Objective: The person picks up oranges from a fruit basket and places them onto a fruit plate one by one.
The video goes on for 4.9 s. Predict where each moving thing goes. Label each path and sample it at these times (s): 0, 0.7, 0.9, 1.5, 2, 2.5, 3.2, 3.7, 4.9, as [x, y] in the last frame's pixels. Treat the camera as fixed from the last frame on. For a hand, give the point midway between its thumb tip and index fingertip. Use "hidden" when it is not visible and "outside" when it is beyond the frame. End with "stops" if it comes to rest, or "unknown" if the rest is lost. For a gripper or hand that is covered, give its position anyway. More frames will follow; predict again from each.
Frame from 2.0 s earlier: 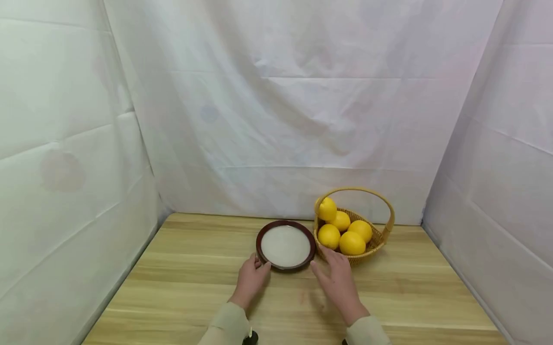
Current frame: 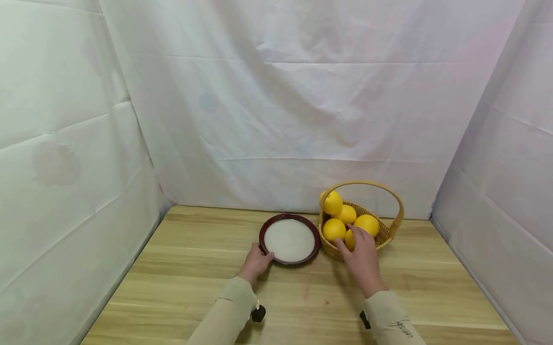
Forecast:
right hand: [344, 234] [359, 231] [361, 232] [359, 237] [358, 239] [356, 239] [360, 233] [358, 230] [346, 228]

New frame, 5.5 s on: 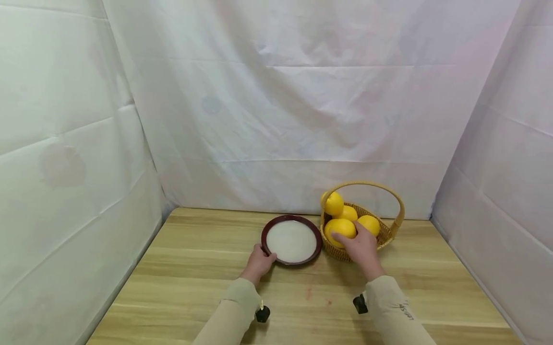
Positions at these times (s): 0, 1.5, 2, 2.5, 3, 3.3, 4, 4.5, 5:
yellow orange: [343, 233] [327, 234] [320, 236] [312, 239] [308, 243] [306, 245] stops
right hand: [344, 227] [327, 229] [320, 231] [313, 235] [307, 241] stops

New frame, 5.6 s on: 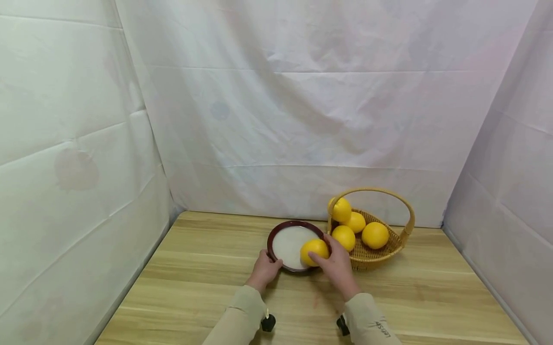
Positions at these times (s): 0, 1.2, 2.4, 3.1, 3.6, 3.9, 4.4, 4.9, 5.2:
right hand: [318, 245] [331, 241] [344, 238] [345, 235] [345, 235] [344, 236] [342, 239] stops

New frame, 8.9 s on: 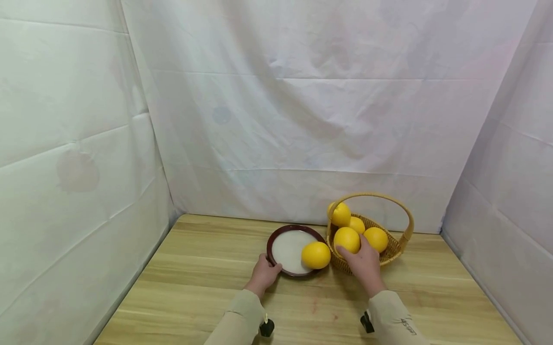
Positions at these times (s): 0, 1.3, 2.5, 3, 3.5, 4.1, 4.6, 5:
yellow orange: [347, 241] [330, 246] [319, 251] [316, 253] [315, 254] [312, 255] [309, 256] [307, 257]
right hand: [349, 240] [333, 245] [320, 250] [318, 252] [316, 254] [313, 255] [308, 255] [307, 257]

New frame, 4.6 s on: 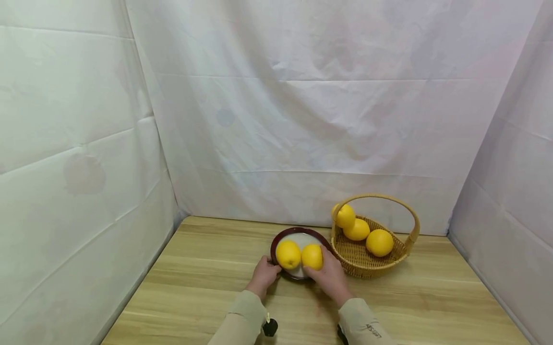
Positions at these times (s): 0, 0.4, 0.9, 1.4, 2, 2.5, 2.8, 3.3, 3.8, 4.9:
right hand: [312, 257] [312, 259] [310, 259] [308, 260] [310, 259] [313, 258] [313, 257] [319, 254] [324, 253] [337, 250]

